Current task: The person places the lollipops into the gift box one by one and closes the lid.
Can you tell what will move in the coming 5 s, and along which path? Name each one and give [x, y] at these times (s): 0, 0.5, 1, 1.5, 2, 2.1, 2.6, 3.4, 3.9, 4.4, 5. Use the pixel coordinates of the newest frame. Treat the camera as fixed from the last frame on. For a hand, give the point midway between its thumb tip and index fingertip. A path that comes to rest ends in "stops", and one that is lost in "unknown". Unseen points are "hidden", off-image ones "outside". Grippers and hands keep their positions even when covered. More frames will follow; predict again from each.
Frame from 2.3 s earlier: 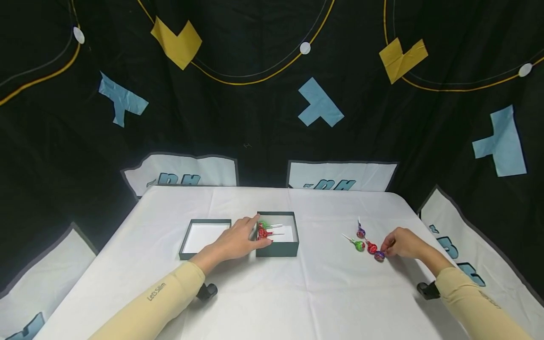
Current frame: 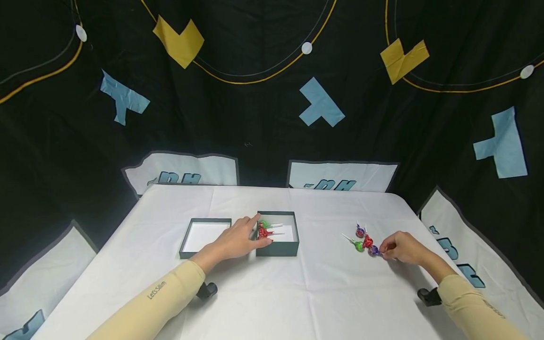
purple lollipop: [373, 250] [372, 247] [368, 243] [360, 236] [352, 231] [350, 230] [339, 226] [318, 220] [304, 218] [295, 217] [283, 219]
right hand: [374, 254] [373, 251] [369, 247] [361, 241] [353, 235] [352, 234] [341, 231] [319, 224] [306, 223] [297, 221] [285, 222]

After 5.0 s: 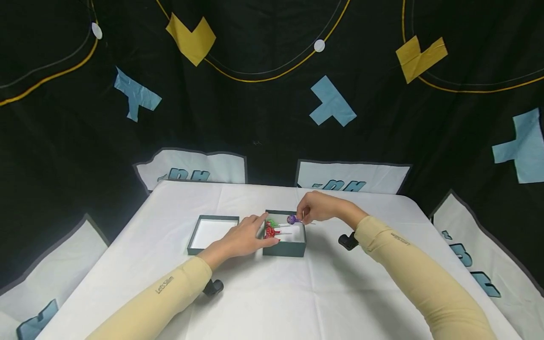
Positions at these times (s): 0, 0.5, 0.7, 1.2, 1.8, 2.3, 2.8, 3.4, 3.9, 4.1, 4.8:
purple lollipop: [292, 219] [280, 224] [278, 228] [275, 233] [277, 234] stops
right hand: [294, 222] [283, 226] [280, 228] [278, 231] [279, 234] [281, 235] [280, 237] [279, 235] [282, 230] [284, 228] [308, 226]

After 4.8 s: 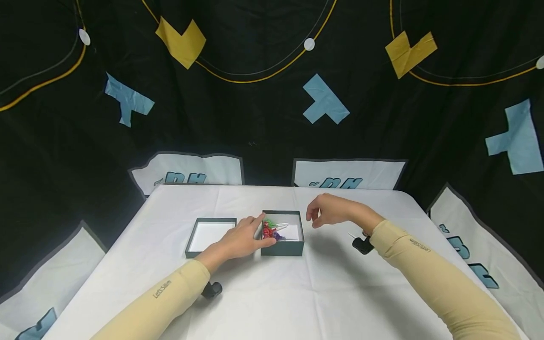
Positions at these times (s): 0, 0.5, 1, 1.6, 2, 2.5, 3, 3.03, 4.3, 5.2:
right hand: [304, 225] [321, 225] [338, 224] [353, 222] [360, 224] [364, 226] [368, 233] [368, 233] [375, 240] [376, 242]

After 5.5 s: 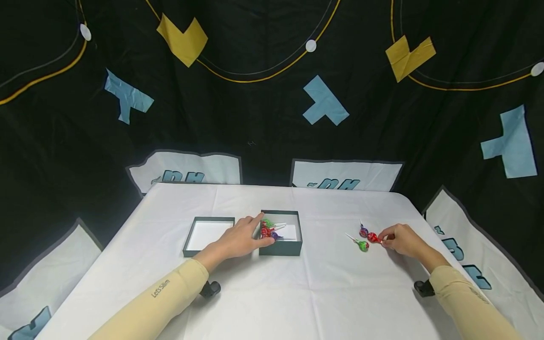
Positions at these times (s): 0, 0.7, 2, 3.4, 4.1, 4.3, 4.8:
red lollipop: [372, 237] [372, 236] [353, 222] [318, 215] [301, 213] [295, 212] [283, 211]
right hand: [372, 242] [372, 240] [352, 227] [318, 219] [301, 217] [295, 215] [284, 214]

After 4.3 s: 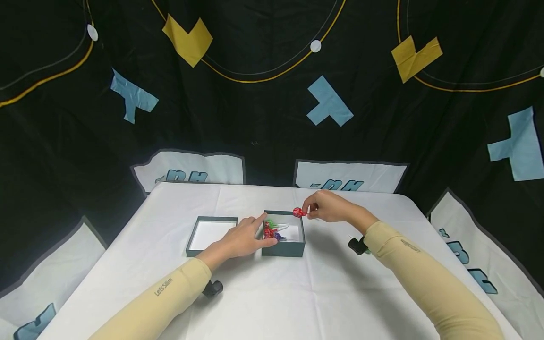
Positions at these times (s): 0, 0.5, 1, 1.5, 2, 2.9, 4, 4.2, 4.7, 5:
red lollipop: [298, 212] [286, 211] [277, 213] [274, 218] [275, 223] [276, 226] stops
right hand: [298, 216] [287, 214] [279, 217] [277, 220] [277, 224] [279, 227] [279, 227] [280, 226] [288, 226] [299, 224]

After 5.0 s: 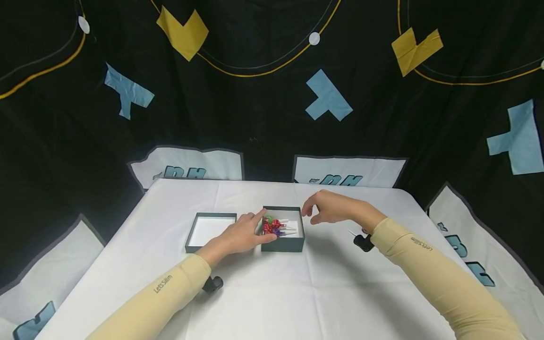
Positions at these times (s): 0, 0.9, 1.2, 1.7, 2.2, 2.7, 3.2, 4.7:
right hand: [299, 221] [334, 221] [342, 220] [350, 217] [357, 216] [356, 218] [357, 220] [361, 226]

